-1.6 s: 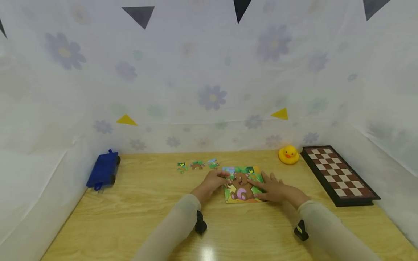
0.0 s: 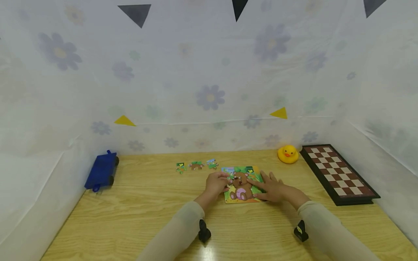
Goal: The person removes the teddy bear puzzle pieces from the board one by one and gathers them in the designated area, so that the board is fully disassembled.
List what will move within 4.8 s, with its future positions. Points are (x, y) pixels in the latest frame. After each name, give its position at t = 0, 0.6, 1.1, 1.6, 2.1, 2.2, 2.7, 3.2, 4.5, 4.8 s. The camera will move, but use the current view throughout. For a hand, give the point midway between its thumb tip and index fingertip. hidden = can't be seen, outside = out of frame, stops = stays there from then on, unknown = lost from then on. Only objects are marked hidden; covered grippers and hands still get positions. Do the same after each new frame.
puzzle piece with bear's paw on yellow background: (233, 181) (233, 180) (233, 179) (232, 179) (231, 180) (232, 180) (231, 180) (232, 182) (180, 177) (173, 178)
left hand: (232, 179) (232, 178) (232, 178) (232, 178) (231, 179) (231, 178) (231, 176) (231, 178) (177, 173) (171, 173)

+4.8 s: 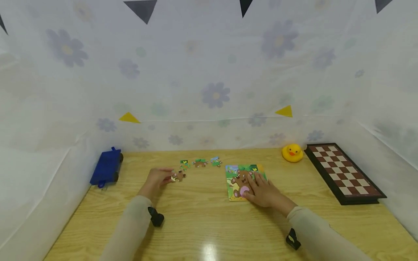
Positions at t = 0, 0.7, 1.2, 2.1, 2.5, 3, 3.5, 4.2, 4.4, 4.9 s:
puzzle piece with bear's paw on yellow background: (178, 175) (169, 168) stops
left hand: (175, 171) (165, 164) (163, 163) (215, 170) (239, 178) (243, 180) (243, 181) (242, 181) (244, 181) (247, 182)

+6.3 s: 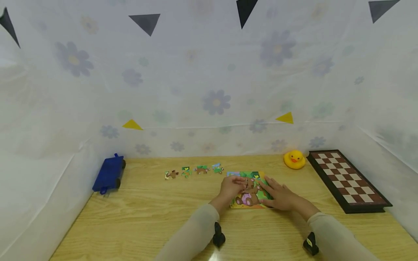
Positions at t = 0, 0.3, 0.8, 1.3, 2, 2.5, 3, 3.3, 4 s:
brown puzzle piece with bear's chest: (250, 187) (249, 187) (248, 186) (248, 184) (233, 183) (216, 183) stops
left hand: (248, 184) (246, 185) (245, 183) (246, 181) (230, 178) (214, 178) (216, 177) stops

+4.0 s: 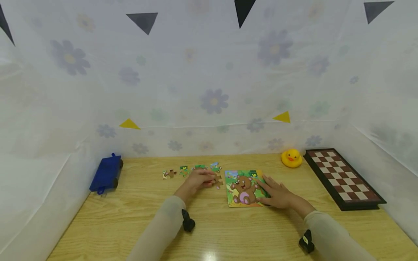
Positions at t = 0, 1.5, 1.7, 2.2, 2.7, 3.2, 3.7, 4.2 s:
left hand: (216, 176) (250, 185) (251, 185) (251, 185) (251, 185) (251, 184) (255, 182) (256, 184)

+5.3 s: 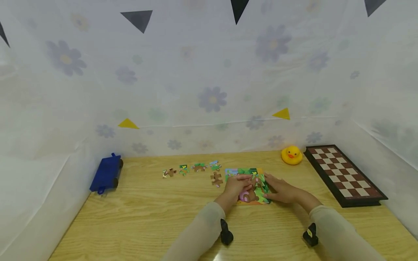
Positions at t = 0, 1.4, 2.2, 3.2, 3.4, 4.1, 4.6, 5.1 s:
puzzle piece with bear's arm and green leaves: (258, 182) (215, 175) (201, 180) stops
left hand: (253, 178) (210, 174) (198, 177) (199, 175) (203, 176) (222, 185) (231, 190) (235, 191)

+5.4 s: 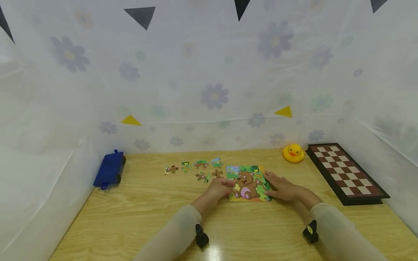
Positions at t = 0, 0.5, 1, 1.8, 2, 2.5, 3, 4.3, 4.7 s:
yellow corner puzzle piece with bear's foot: (236, 194) (236, 192) (237, 193) (238, 191) (238, 191) (238, 191) (238, 190) (202, 183) (191, 180)
left hand: (238, 188) (239, 187) (240, 186) (240, 186) (241, 188) (240, 190) (239, 189) (201, 179) (188, 177)

